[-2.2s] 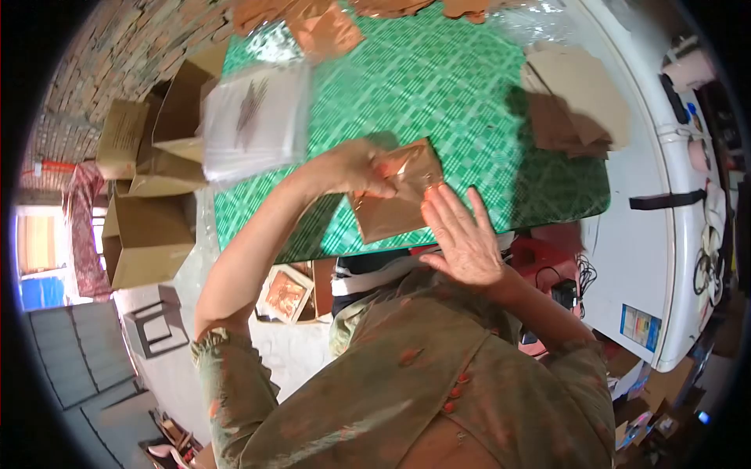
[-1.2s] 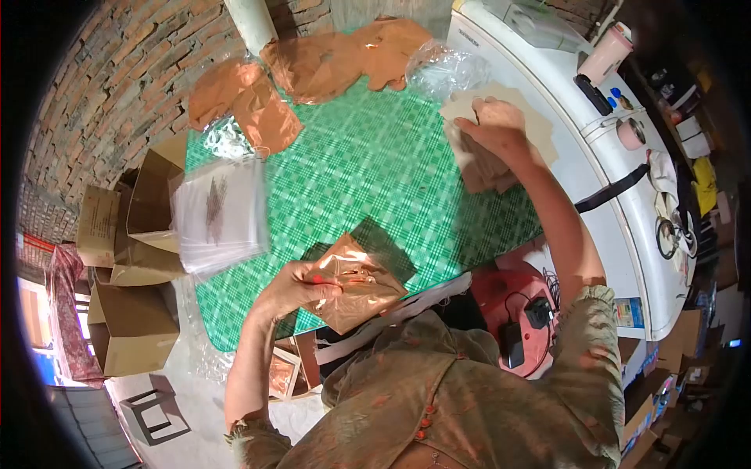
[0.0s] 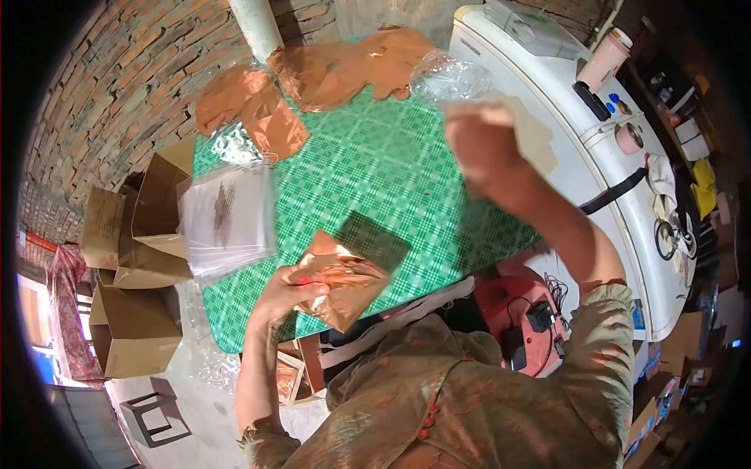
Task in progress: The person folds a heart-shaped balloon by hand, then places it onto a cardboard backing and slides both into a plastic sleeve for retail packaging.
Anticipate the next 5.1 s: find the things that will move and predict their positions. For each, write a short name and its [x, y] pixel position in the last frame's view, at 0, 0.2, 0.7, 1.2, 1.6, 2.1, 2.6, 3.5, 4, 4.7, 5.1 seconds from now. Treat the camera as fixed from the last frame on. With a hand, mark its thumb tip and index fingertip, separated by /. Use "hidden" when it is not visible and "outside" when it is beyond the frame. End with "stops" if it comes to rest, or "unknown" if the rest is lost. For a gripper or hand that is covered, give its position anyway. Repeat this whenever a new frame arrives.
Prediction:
folded copper foil balloon: [338, 280] [287, 286] [262, 303] [284, 299] [281, 290] [272, 269] [278, 274] [298, 221] [361, 244] stops
tan cardboard backing card: [483, 150] [421, 216] [387, 240] [387, 240] [387, 240] [358, 251] stops
small white ribbon coil: hidden hidden hidden hidden hidden hidden [241, 140] [343, 238] hidden hidden hidden
left hand: [325, 290]/[322, 277] [281, 296]/[279, 281] [256, 312]/[252, 304] [279, 308]/[273, 295] [274, 301]/[269, 285] [267, 280]/[264, 271] [267, 287]/[269, 277] [288, 247]/[276, 239] [373, 273]/[361, 251] [385, 260]/[365, 221] [384, 258]/[364, 219]
right hand: [460, 144]/[459, 141] [393, 249]/[395, 251] outside outside [362, 316]/[338, 284] [355, 257]/[344, 233] [243, 141]/[240, 139] [373, 229]/[358, 226] [376, 206]/[376, 204] [393, 198]/[389, 190] [423, 246]/[412, 226]

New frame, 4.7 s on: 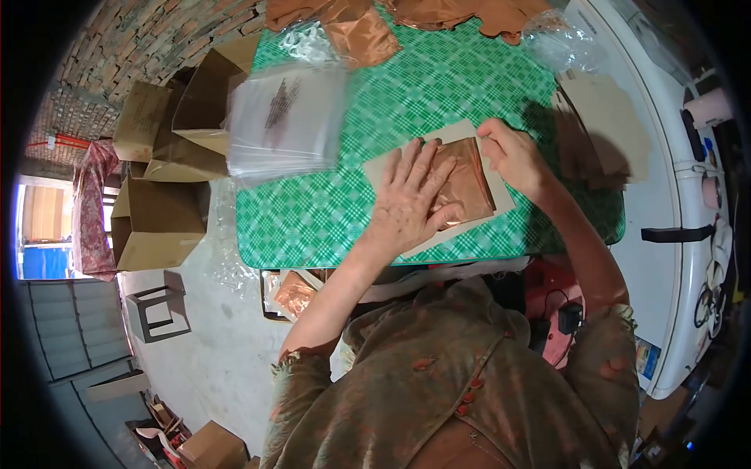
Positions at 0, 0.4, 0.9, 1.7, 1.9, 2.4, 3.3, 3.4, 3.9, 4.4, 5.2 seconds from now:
left hand: [460, 209]/[450, 159] [459, 207]/[449, 156] [450, 200]/[446, 155] [440, 192]/[442, 154] [441, 192]/[444, 154] [446, 199]/[443, 150] [459, 205]/[454, 157] [459, 205]/[454, 157] unknown
right hand: [484, 143]/[482, 133] [500, 207]/[498, 181] [468, 238]/[459, 203] [443, 277]/[432, 228] [432, 287]/[423, 233] [496, 210]/[492, 174] [491, 193]/[479, 157] [491, 193]/[479, 159] [484, 193]/[474, 166] [483, 189]/[469, 168] [494, 211]/[481, 178]

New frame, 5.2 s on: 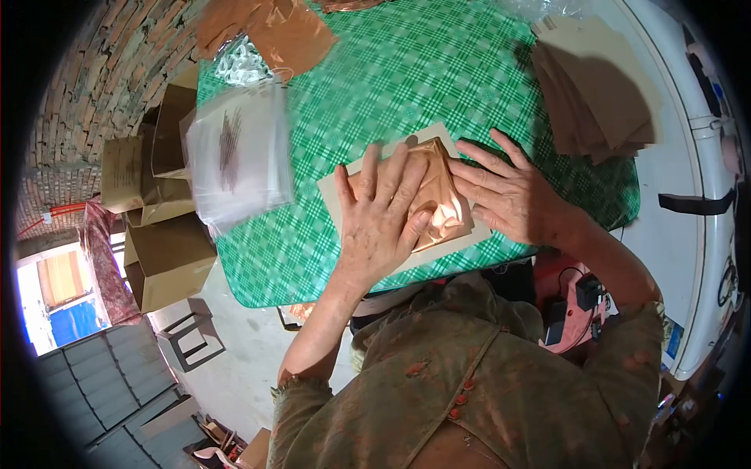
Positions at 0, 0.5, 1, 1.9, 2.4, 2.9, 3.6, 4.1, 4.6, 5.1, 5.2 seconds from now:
folded copper foil balloon: [411, 199] [412, 198] [410, 198] [408, 196] [407, 196] [407, 196] [407, 195] [407, 195] [406, 197] [390, 212] [389, 212]
left hand: [432, 212]/[419, 158] [436, 214]/[427, 164] [435, 214]/[427, 161] [439, 219]/[427, 160] [443, 218]/[430, 159] [442, 218]/[436, 160] [441, 216]/[440, 164] [441, 217]/[443, 165] [442, 216]/[442, 166] [423, 214]/[426, 164] [417, 210]/[419, 162]
right hand: [478, 214]/[455, 180] [473, 213]/[449, 179] [465, 206]/[444, 172] [452, 176]/[432, 145] [453, 176]/[434, 146] [461, 163]/[439, 143] [460, 151]/[437, 130] [458, 163]/[438, 145] [446, 159]/[430, 138] [385, 180]/[382, 129] [385, 176]/[383, 129]

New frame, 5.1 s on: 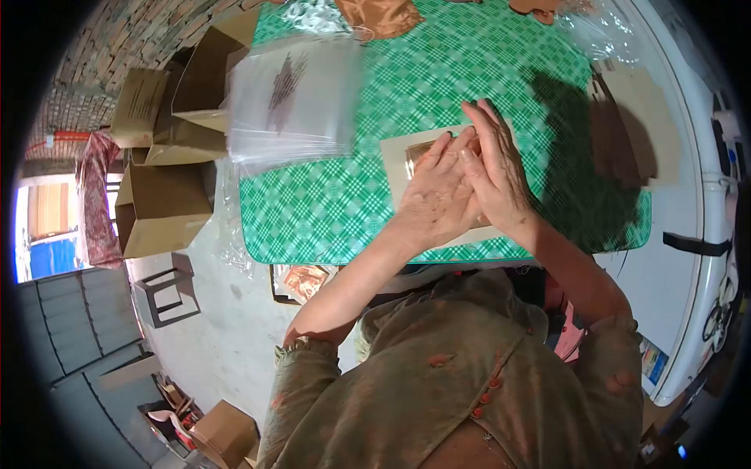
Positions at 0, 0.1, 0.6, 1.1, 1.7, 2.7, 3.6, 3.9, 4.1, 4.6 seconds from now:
left hand: [483, 195]/[493, 151] [480, 190]/[492, 146] [390, 183]/[399, 157] [402, 183]/[406, 153] [409, 184]/[417, 155] [401, 203]/[410, 158] [411, 203]/[423, 166] [413, 205]/[424, 169] [413, 210]/[425, 173] [411, 213]/[420, 176]
right hand: [464, 152]/[470, 107] [463, 149]/[469, 107] [435, 176]/[422, 145] [430, 183]/[419, 140] unknown

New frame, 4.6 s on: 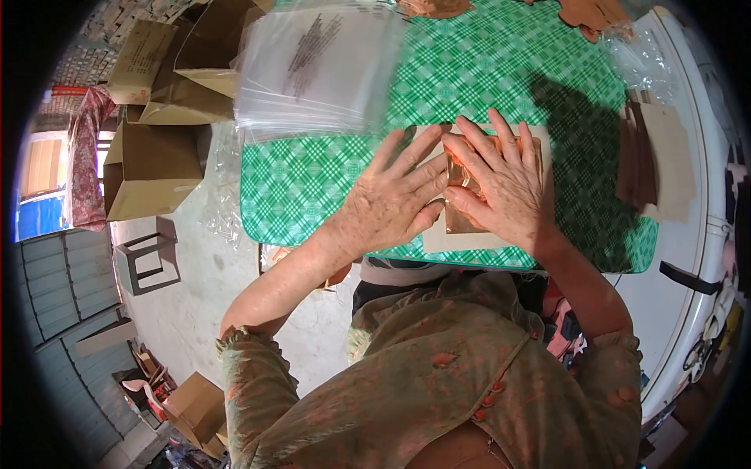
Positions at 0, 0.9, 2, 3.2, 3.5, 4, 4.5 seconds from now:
left hand: [437, 208]/[453, 170] [430, 206]/[448, 170] [442, 209]/[453, 173] [465, 201]/[469, 164] [458, 211]/[452, 173] [497, 191]/[454, 124] [460, 169]/[435, 122]
right hand: [452, 191]/[451, 136] [451, 193]/[450, 139] [462, 190]/[456, 150] [452, 210]/[456, 147] [453, 210]/[455, 144] [452, 203]/[459, 134] [490, 179]/[487, 121]

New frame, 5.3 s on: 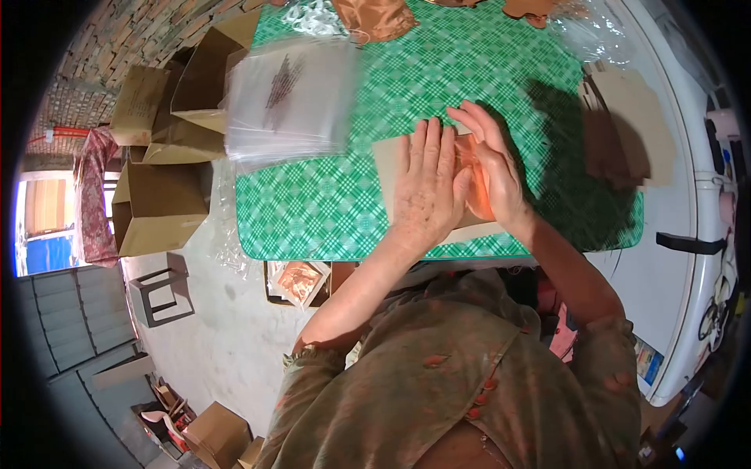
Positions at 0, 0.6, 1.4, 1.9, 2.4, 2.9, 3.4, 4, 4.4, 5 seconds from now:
folded copper foil balloon: [447, 183] [458, 181] [461, 229] [466, 231] [461, 228] [488, 212] [511, 218] [507, 223] [538, 213] [523, 205]
tan cardboard backing card: [441, 186] [452, 186] [453, 233] [460, 236] [458, 232] [484, 215] [508, 222] [506, 225] [539, 214] [525, 208]
clear plastic sleeve: [291, 96] [291, 96] [291, 96] [291, 96] [294, 98] [370, 109] [402, 119] [414, 135] [429, 145] [427, 146]
left hand: [466, 173]/[450, 127] [468, 175]/[452, 131] [473, 223]/[455, 175] [345, 124]/[320, 101] [314, 111]/[311, 111] [362, 139]/[357, 134] [429, 180]/[431, 166] [455, 177]/[440, 169] [458, 166]/[450, 164] [471, 178]/[464, 174]
right hand: [481, 139]/[463, 103] [530, 143]/[514, 115] [471, 256]/[434, 265] [478, 259]/[441, 278] [477, 256]/[447, 264] [499, 246]/[467, 258] [520, 248]/[486, 252] [515, 258]/[498, 264] [545, 254]/[525, 262] [534, 230]/[521, 230]

